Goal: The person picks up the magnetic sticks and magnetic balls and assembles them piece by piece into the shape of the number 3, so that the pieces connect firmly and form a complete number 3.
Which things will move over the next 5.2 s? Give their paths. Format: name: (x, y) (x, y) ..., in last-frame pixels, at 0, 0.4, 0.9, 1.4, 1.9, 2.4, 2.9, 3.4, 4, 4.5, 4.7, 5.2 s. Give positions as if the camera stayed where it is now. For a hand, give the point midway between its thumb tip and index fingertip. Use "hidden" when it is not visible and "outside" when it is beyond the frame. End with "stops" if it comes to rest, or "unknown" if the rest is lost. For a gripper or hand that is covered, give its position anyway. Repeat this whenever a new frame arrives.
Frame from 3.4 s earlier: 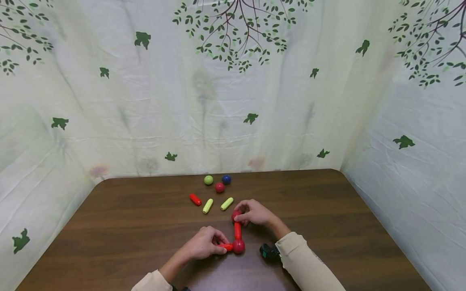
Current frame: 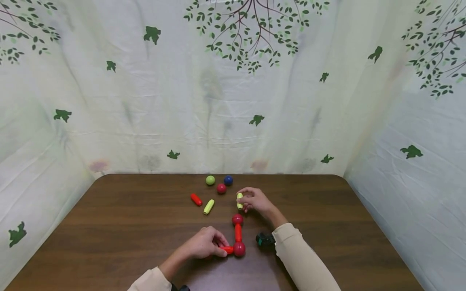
blue magnetic ball: (229, 181) (229, 181) (229, 181) (229, 181) (229, 181) (229, 181) (229, 181) (231, 181) (239, 184) (242, 187) (243, 190) (241, 192)
right hand: (230, 198) (231, 199) (230, 202) (229, 203) (229, 202) (233, 194) (227, 183) (224, 182) (231, 185) (234, 186) (235, 189) (234, 191)

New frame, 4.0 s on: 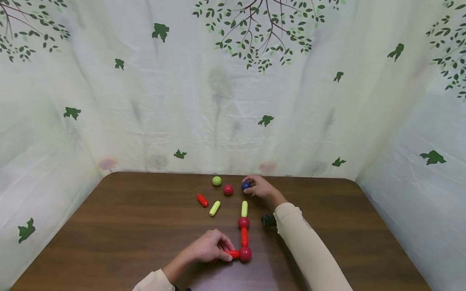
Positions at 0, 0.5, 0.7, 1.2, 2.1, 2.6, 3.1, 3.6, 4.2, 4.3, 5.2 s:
blue magnetic ball: (246, 186) (249, 189) (249, 192) (248, 194) (244, 198) stops
right hand: (237, 187) (241, 188) (241, 190) (240, 192) (234, 199) (232, 201) (234, 198) (234, 198) stops

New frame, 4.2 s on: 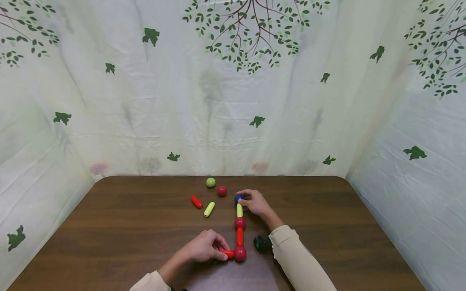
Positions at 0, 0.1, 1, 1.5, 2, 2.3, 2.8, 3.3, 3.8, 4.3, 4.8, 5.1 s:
left hand: (221, 256) (221, 256) (221, 256) (221, 256) (221, 256) (222, 256) (221, 255) (207, 218) (205, 208) (202, 212) (205, 211) (209, 208)
right hand: (231, 198) (230, 198) (232, 198) (236, 207) (233, 209) stops

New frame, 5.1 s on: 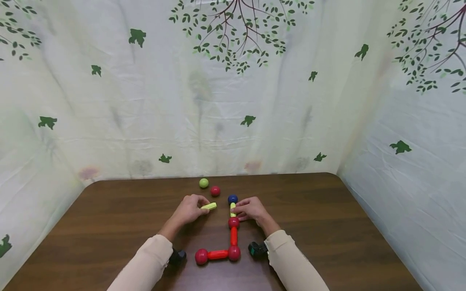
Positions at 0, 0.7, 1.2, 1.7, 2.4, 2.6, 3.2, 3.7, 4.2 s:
yellow magnetic stick: (209, 206) (218, 199) stops
left hand: (202, 209) (210, 201) (214, 201) (213, 200) (202, 190) (197, 183) (199, 184) (196, 186) (195, 189)

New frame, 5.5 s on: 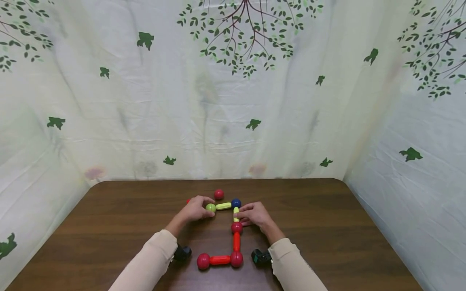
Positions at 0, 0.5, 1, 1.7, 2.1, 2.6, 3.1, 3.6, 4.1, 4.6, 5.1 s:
red magnetic stick: (189, 201) (189, 201) (189, 201) (189, 201) (189, 201) (189, 201) (189, 201) (190, 204) (191, 206) (191, 209) (192, 214)
left hand: (208, 209) (209, 211) (209, 209) (209, 208) (207, 206) (207, 204) (207, 203) (197, 199) (184, 206) (182, 209) (183, 216)

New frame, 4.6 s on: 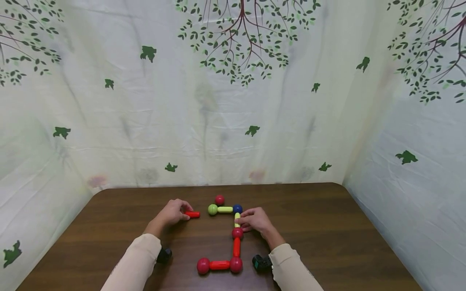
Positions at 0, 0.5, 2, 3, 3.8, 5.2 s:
red magnetic stick: (193, 214) (193, 219) (222, 231) stops
left hand: (184, 215) (185, 222) (213, 232) (217, 231) (216, 198) (210, 199)

